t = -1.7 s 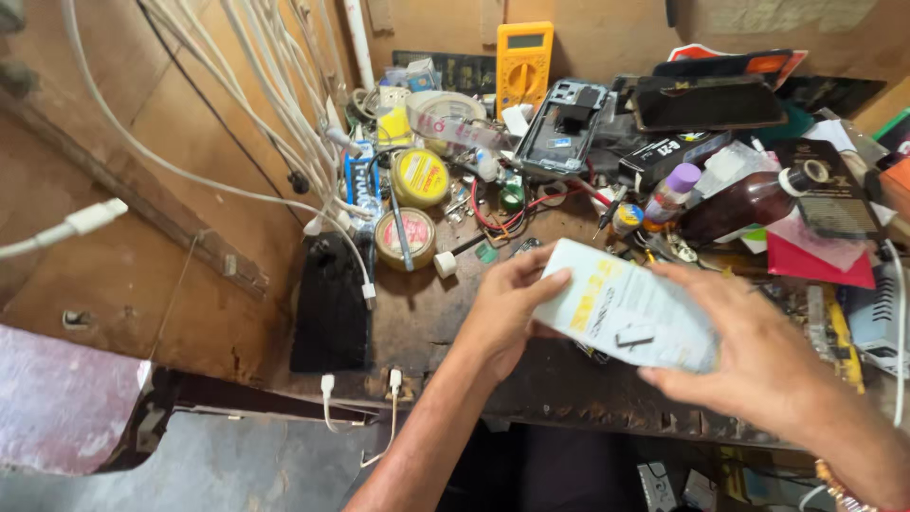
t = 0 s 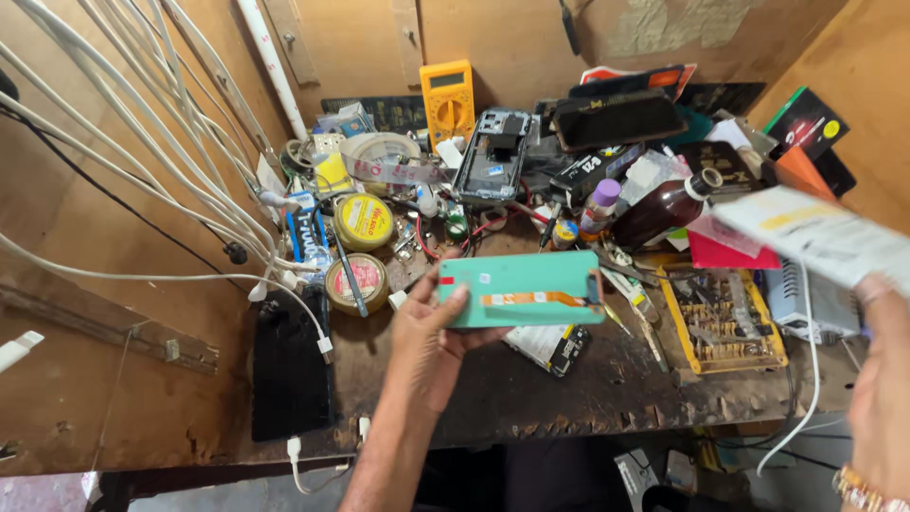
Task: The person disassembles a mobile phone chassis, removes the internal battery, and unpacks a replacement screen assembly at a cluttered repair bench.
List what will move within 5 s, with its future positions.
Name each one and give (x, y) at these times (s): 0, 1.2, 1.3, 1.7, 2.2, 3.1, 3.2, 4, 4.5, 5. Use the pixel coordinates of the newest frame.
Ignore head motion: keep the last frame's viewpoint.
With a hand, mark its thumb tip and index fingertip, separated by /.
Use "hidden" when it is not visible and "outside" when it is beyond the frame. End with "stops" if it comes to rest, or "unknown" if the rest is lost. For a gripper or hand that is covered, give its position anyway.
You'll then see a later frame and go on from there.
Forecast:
white Combo LCD packaging sleeve: (828, 239) (580, 329) (574, 325) (551, 311) (539, 322) (538, 318) (538, 318) (538, 318) (538, 318) (556, 333)
replacement phone screen with green back and orange flex cable: (519, 290) (452, 224) (450, 221) (450, 218) (451, 216) (451, 214) (445, 214) (496, 241) (687, 267) (683, 227)
open phone chassis with circuit board and white battery: (543, 344) (543, 344) (543, 344) (543, 344) (478, 300) (446, 315) stops
left hand: (462, 287)/(458, 252) (380, 244)/(377, 205) (378, 242)/(375, 203) (380, 238)/(377, 199) (378, 233)/(376, 194) (381, 228)/(379, 188) (373, 228)/(372, 188) (429, 252)/(426, 213) (598, 295)/(611, 274) (533, 344)/(501, 287)
right hand: (855, 316)/(902, 274) (638, 337)/(646, 302) (607, 338)/(630, 296) (509, 353)/(526, 266) (520, 344)/(517, 259) (576, 306)/(588, 232) (611, 292)/(623, 242) (627, 296)/(642, 273) (619, 325)/(679, 214) (665, 294)/(685, 192)

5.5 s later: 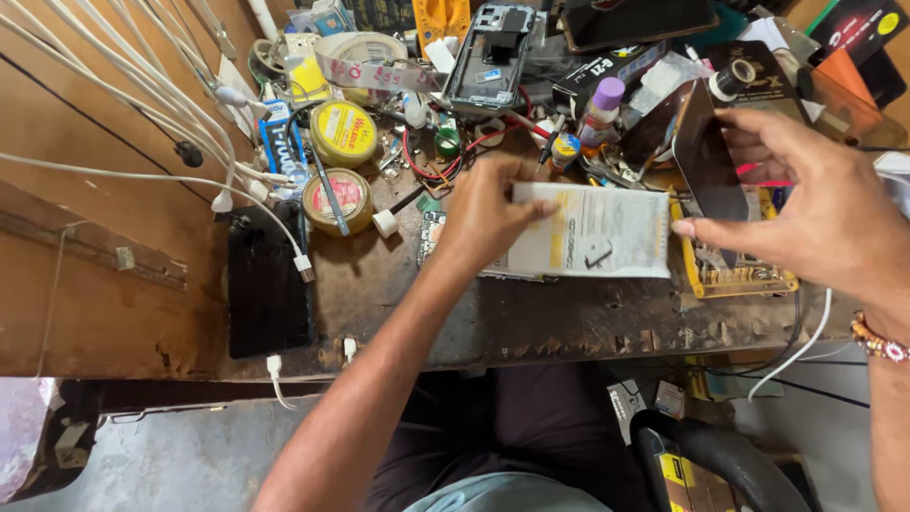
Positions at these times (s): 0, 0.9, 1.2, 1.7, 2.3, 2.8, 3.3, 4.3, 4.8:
replacement phone screen with green back and orange flex cable: (708, 168) (714, 199) (670, 223) (653, 228) (645, 234) (658, 224) (670, 223) (677, 236) (660, 237)
left hand: (551, 210)/(527, 185) (598, 178)/(595, 199) (541, 219)/(530, 218) (524, 207)/(510, 211) (526, 216)/(511, 221) (530, 213)/(518, 219) (523, 216)/(519, 222) (530, 208)/(524, 222) (519, 219)/(514, 222)
right hand: (686, 232)/(715, 117) (697, 259)/(689, 152) (660, 271)/(655, 177) (645, 276)/(635, 186) (651, 285)/(628, 189) (663, 268)/(636, 165) (681, 264)/(664, 165) (683, 277)/(672, 193) (670, 271)/(654, 194)

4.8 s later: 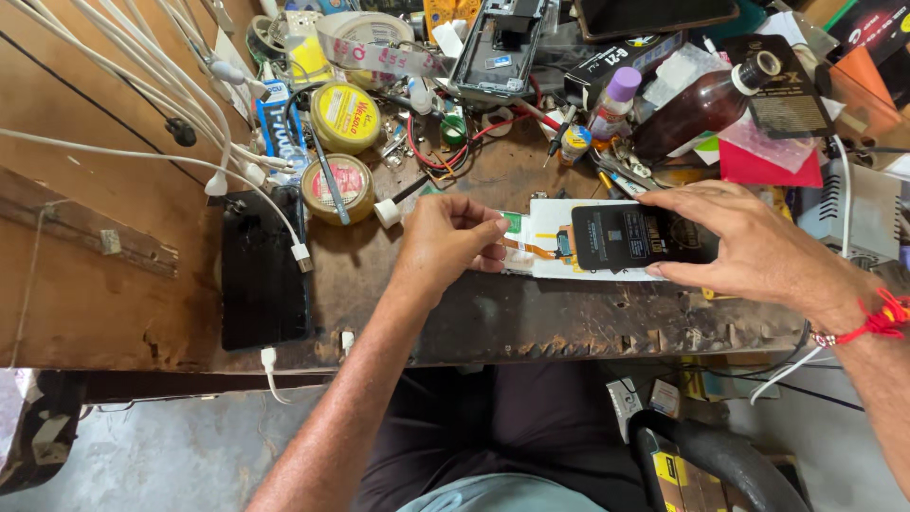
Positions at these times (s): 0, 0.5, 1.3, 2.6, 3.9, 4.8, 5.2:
open phone chassis with circuit board and white battery: (509, 245) (509, 245) (494, 241) (478, 240) (461, 236) stops
left hand: (503, 221)/(498, 224) (501, 219)/(498, 217) (459, 224)/(437, 177) (467, 263)/(453, 222) (460, 260)/(445, 220) (457, 261)/(443, 225) (457, 262)/(448, 231)
right hand: (657, 274)/(642, 196) (638, 247)/(638, 181) (520, 215)/(511, 203) (527, 225)/(525, 199) (512, 226)/(519, 206) (526, 213)/(532, 195) (525, 205)/(521, 186)

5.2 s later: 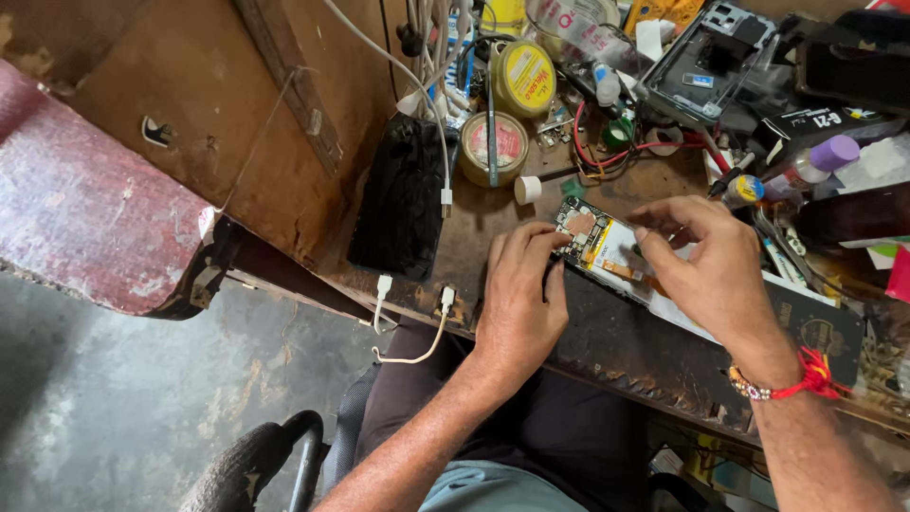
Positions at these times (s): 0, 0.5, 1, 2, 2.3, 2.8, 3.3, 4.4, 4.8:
left hand: (557, 270)/(562, 237) (556, 265)/(557, 216) (561, 272)/(556, 215) (553, 267)/(551, 215) (555, 270)/(557, 219) stops
right hand: (643, 235)/(643, 214) (619, 251)/(617, 228) (600, 248)/(597, 231) (622, 240)/(618, 227) (611, 275)/(621, 253) (610, 254)/(627, 244) (618, 250)/(629, 239) (612, 271)/(615, 254) (609, 268)/(612, 253)

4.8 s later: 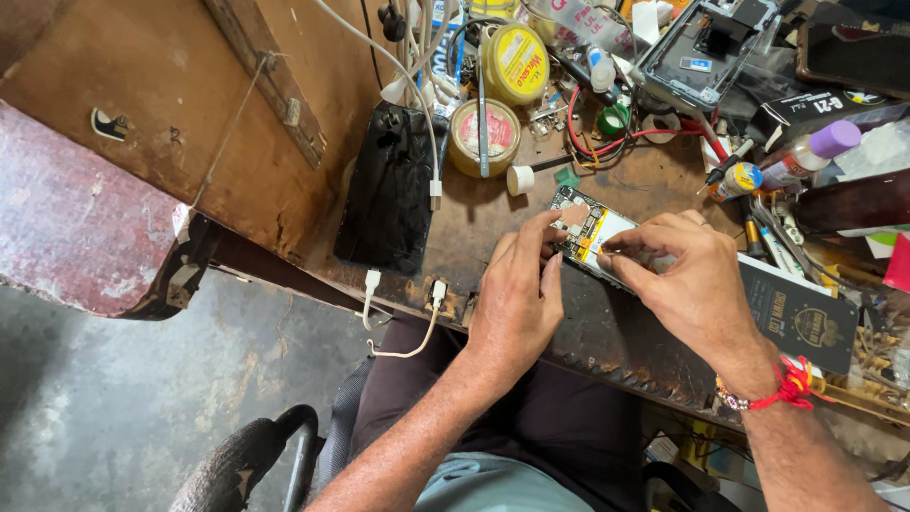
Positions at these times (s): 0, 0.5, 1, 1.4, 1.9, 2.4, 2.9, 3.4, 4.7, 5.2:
open phone chassis with circuit board and white battery: (604, 243) (605, 242) (605, 244) (603, 245) (602, 245) (615, 248) (609, 239) (608, 250) (617, 260) (621, 258)
right hand: (608, 260)/(612, 244) (628, 240)/(640, 221) (616, 246)/(603, 225) (611, 247)/(596, 228) (608, 249)/(590, 229) (637, 243)/(638, 210) (621, 289)/(651, 206) (642, 264)/(665, 213) (625, 218)/(627, 210) (665, 217)/(664, 205)

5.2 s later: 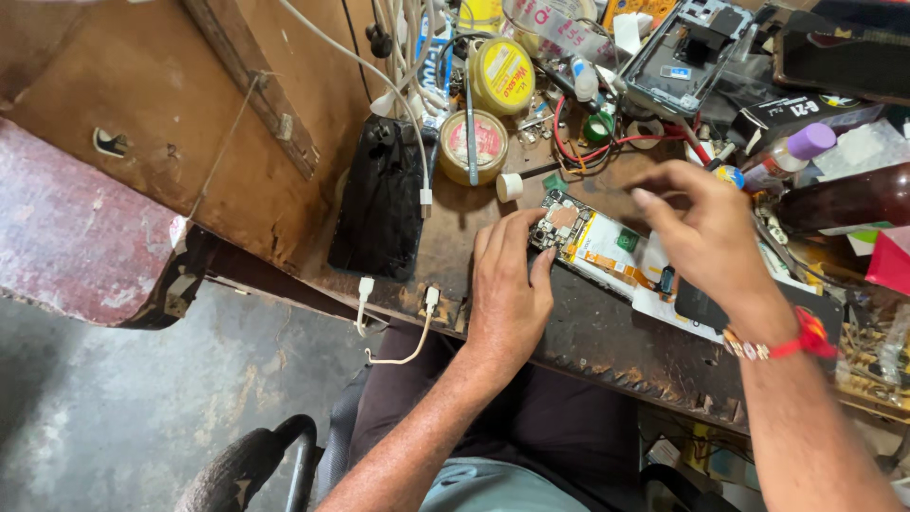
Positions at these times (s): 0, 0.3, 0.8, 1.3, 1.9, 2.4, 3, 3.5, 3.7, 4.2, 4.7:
white Combo LCD packaging sleeve: (671, 304) (671, 304) (740, 268) outside outside outside outside outside outside outside outside
replacement phone screen with green back and orange flex cable: (768, 316) (778, 288) (845, 277) outside outside outside outside outside outside outside outside
open phone chassis with circuit board and white battery: (597, 246) (598, 238) (622, 235) (637, 245) stops
left hand: (547, 254)/(539, 214) (542, 247)/(534, 206) (593, 246)/(595, 202) (764, 299)/(816, 226) outside outside (714, 300)/(769, 223) (708, 319)/(758, 235) (708, 313)/(756, 236) (736, 288)/(788, 219) (782, 295)/(847, 225)
right hand: (634, 203)/(631, 191) (654, 291)/(668, 242) (714, 328)/(746, 227) (888, 279)/outside outside outside/(837, 300) outside/(851, 295) (894, 322)/(882, 304) (892, 321)/(881, 305) outside/(901, 323) outside

